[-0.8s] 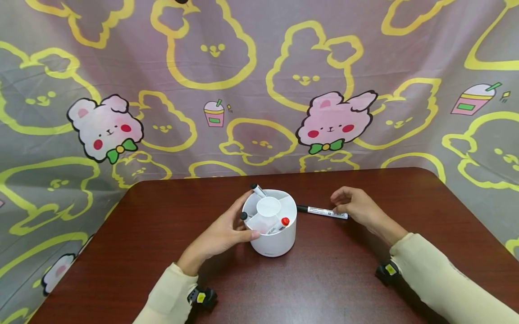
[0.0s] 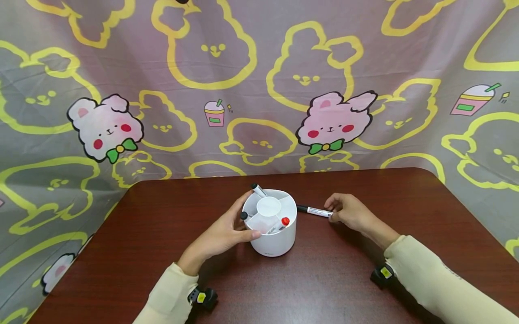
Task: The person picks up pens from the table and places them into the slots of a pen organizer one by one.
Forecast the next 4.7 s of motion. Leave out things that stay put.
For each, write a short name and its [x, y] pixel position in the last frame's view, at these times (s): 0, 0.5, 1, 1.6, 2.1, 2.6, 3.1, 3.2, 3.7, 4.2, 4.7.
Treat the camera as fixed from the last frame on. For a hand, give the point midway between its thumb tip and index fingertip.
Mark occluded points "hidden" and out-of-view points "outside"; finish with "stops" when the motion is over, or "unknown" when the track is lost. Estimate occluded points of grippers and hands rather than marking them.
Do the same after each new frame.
white marker with black cap: [322, 212] [321, 214] [321, 211] [324, 204] [328, 198] [329, 193] [327, 190] [326, 190] [321, 189] [310, 190] [300, 200]
right hand: [328, 217] [328, 221] [326, 214] [331, 200] [337, 185] [338, 175] [339, 168] [339, 168] [336, 166] [324, 168] [312, 178]

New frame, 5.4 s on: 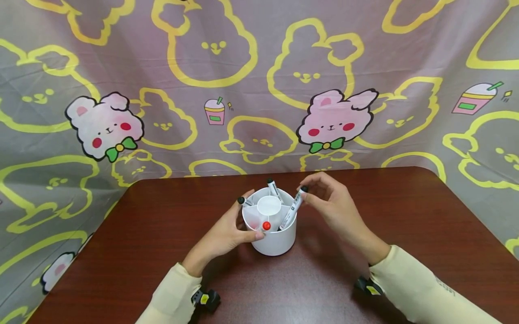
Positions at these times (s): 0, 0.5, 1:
white marker with black cap: [294, 208] [290, 215] [289, 217]
right hand: [300, 191] [294, 202] [293, 205]

